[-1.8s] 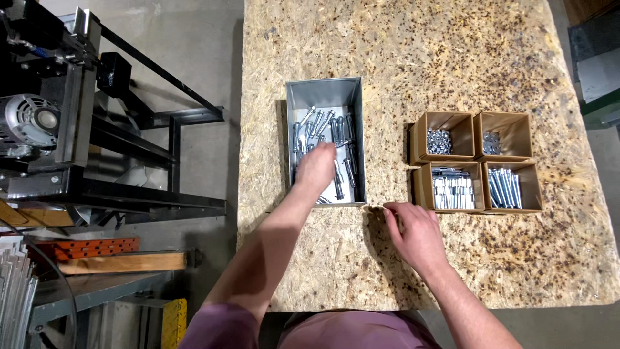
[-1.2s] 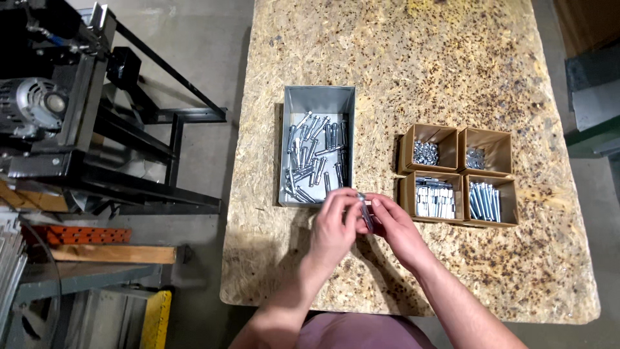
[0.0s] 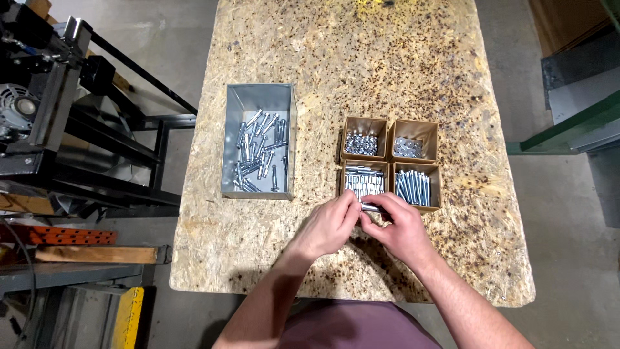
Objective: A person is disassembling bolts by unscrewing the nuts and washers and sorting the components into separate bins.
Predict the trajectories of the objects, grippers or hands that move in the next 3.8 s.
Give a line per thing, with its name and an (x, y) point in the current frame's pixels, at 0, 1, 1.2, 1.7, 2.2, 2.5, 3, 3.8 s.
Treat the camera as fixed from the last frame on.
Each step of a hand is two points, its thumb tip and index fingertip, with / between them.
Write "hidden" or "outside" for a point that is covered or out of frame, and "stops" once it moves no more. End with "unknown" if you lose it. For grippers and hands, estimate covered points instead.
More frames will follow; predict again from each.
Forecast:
steel anchor bolt: (370, 207) (359, 207) (355, 205) (337, 208) (334, 213) (344, 209) (352, 211) (371, 206)
left hand: (358, 210)/(355, 218) (345, 202)/(350, 194) (338, 196)/(348, 191) (326, 199)/(331, 192) (322, 196)/(327, 190) (332, 206)/(333, 193) (342, 195)/(344, 206) (328, 200)/(332, 187)
right hand: (361, 214)/(361, 201) (350, 213)/(351, 200) (346, 210)/(349, 197) (326, 213)/(328, 201) (324, 218)/(327, 205) (333, 215)/(338, 202) (345, 218)/(344, 207) (361, 206)/(363, 192)

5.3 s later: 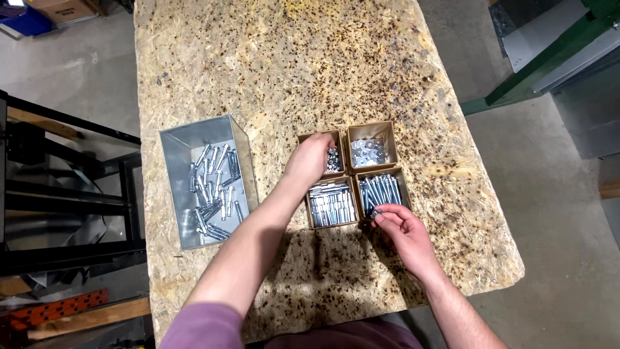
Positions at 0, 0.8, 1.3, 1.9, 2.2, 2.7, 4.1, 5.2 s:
steel anchor bolt: (375, 213) (313, 257) (313, 251) (321, 247) (330, 236) (386, 231) (340, 245) (310, 252)
flat metal washer: (373, 212) (302, 255) (286, 253) (299, 247) (306, 240) (353, 163) hidden hidden
metal anchor sleeve: hidden hidden hidden hidden hidden hidden (343, 245) (302, 245)
left hand: (323, 153)/(331, 150) (303, 256)/(300, 242) (274, 256)/(277, 242) (294, 254)/(286, 242) (302, 248)/(297, 235) (352, 167)/(352, 160) (337, 242)/(336, 240) (297, 254)/(293, 232)
right hand: (380, 217)/(378, 207) (302, 267)/(299, 250) (303, 256)/(303, 248) (304, 255)/(308, 238) (323, 243)/(321, 230) (390, 224)/(379, 214) (339, 255)/(328, 236) (323, 260)/(317, 252)

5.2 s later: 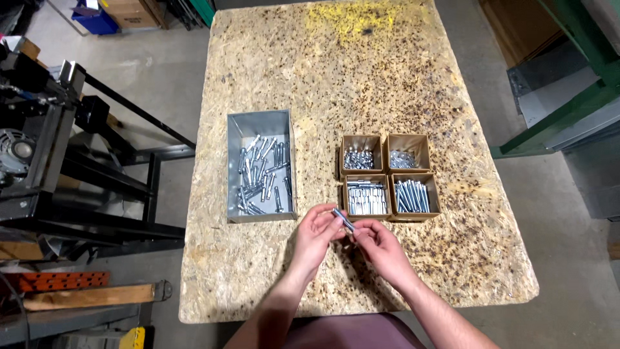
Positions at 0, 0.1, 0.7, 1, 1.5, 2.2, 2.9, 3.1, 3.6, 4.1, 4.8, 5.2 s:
steel anchor bolt: (349, 225) (353, 226) (386, 227) (398, 227) (405, 230) (378, 226) (343, 236) (344, 237) (358, 233) (396, 224) (418, 195) hidden
metal anchor sleeve: (342, 218) (344, 216) (340, 202) (350, 188) (357, 186) hidden hidden hidden hidden hidden hidden hidden
left hand: (339, 223)/(336, 205) (339, 218)/(338, 200) (339, 200)/(330, 190) (356, 197)/(353, 185) (356, 205)/(356, 192) (362, 234)/(360, 222) (338, 215)/(332, 211) (341, 216)/(334, 213) (359, 218)/(356, 208) (354, 226)/(355, 220) (321, 232)/(325, 225) (295, 240)/(298, 234)
right hand: (359, 233)/(352, 229) (362, 231)/(353, 228) (391, 231)/(384, 221) (403, 232)/(399, 219) (410, 229)/(406, 215) (379, 231)/(387, 219) (350, 231)/(338, 226) (349, 233)/(339, 227) (363, 234)/(357, 221) (401, 230)/(397, 210) (420, 200)/(416, 197) (378, 208)/(378, 195)

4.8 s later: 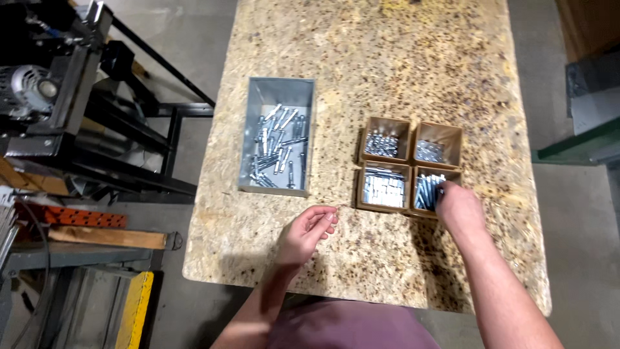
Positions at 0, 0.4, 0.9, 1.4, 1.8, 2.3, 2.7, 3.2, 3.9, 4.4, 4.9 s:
steel anchor bolt: hidden hidden hidden hidden hidden (259, 168) (258, 163) (276, 212) (357, 210) (385, 208) (377, 216)
small hex nut: hidden hidden hidden hidden hidden hidden hidden (273, 196) (346, 200) (373, 201) (366, 210)
left hand: (329, 217)/(335, 211) (301, 220)/(306, 215) (266, 195)/(268, 188) (240, 190)/(244, 187) (219, 206)/(222, 202) (216, 205)/(218, 200) (215, 204)/(217, 199) (270, 203)/(276, 196) (344, 199)/(346, 197) (375, 204)/(371, 208) (362, 208)/(359, 215)
right hand: (441, 198)/(436, 194) (393, 200)/(396, 187) (337, 203)/(343, 192) (280, 161)/(282, 156) (280, 162)/(282, 157) (254, 173)/(267, 176) (255, 168)/(264, 171) (274, 210)/(268, 218) (343, 210)/(347, 190) (377, 213)/(378, 198) (366, 221)/(371, 207)

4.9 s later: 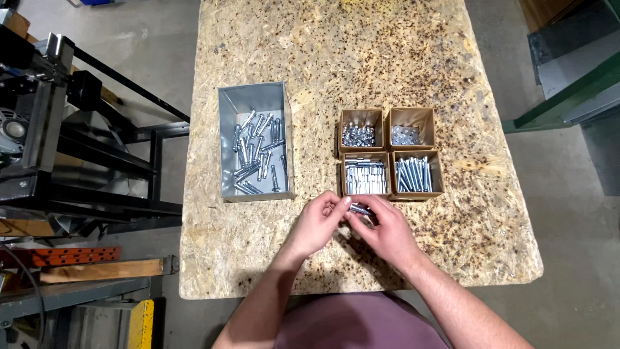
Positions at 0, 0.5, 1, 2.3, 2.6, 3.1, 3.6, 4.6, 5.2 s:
steel anchor bolt: (358, 209) (352, 208) (341, 215) (369, 217) (369, 216) (376, 212) (378, 209) (372, 202) (339, 212)
small hex nut: (347, 206) (340, 204) (330, 211) (315, 221) (323, 238) (324, 205) (356, 122) hidden hidden
flat metal washer: hidden hidden hidden (359, 212) (359, 210) (367, 205) (369, 204) (362, 195) (330, 209)
left hand: (342, 204)/(341, 212) (334, 203)/(340, 198) (329, 196)/(335, 198) (310, 220)/(325, 225) (316, 236)/(329, 232) (321, 206)/(326, 201) (355, 130)/(359, 127) (359, 179)/(360, 177) (330, 214)/(331, 200)
right hand: (349, 216)/(352, 201) (341, 214)/(345, 199) (328, 221)/(330, 206) (357, 220)/(362, 206) (357, 218)/(362, 205) (365, 213)/(369, 199) (367, 216)/(370, 198) (362, 210)/(364, 193) (329, 223)/(331, 201)

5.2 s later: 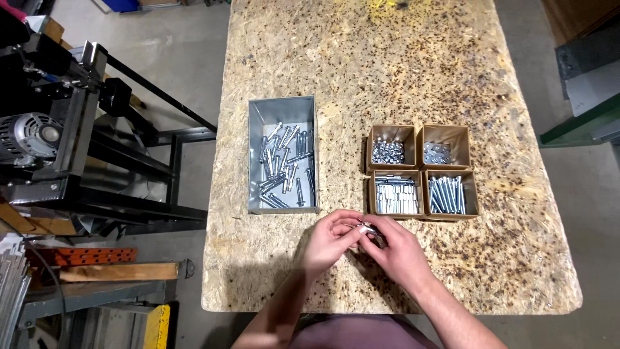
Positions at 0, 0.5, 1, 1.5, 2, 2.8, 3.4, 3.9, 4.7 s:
steel anchor bolt: (371, 231) (398, 231) (409, 223) (422, 222) (467, 238) (459, 227) (377, 233) (372, 240) (398, 253)
flat metal washer: (362, 228) (355, 207) (364, 203) (392, 185) hidden hidden hidden hidden hidden
metal anchor sleeve: hidden hidden hidden hidden hidden hidden (373, 231) (368, 235) (357, 199)
left hand: (363, 233)/(363, 219) (347, 209)/(352, 205) (357, 204)/(358, 206) (402, 189)/(401, 186) (426, 150)/(434, 144) (449, 193)/(443, 190) (380, 237)/(382, 231) (369, 236)/(367, 222) (352, 203)/(341, 188)
right hand: (360, 242)/(362, 219) (391, 228)/(390, 219) (407, 221)/(402, 212) (421, 222)/(416, 214) (452, 227)/(440, 224) (451, 220)/(439, 217) (386, 232)/(379, 237) (380, 240)/(372, 243) (399, 245)/(389, 245)

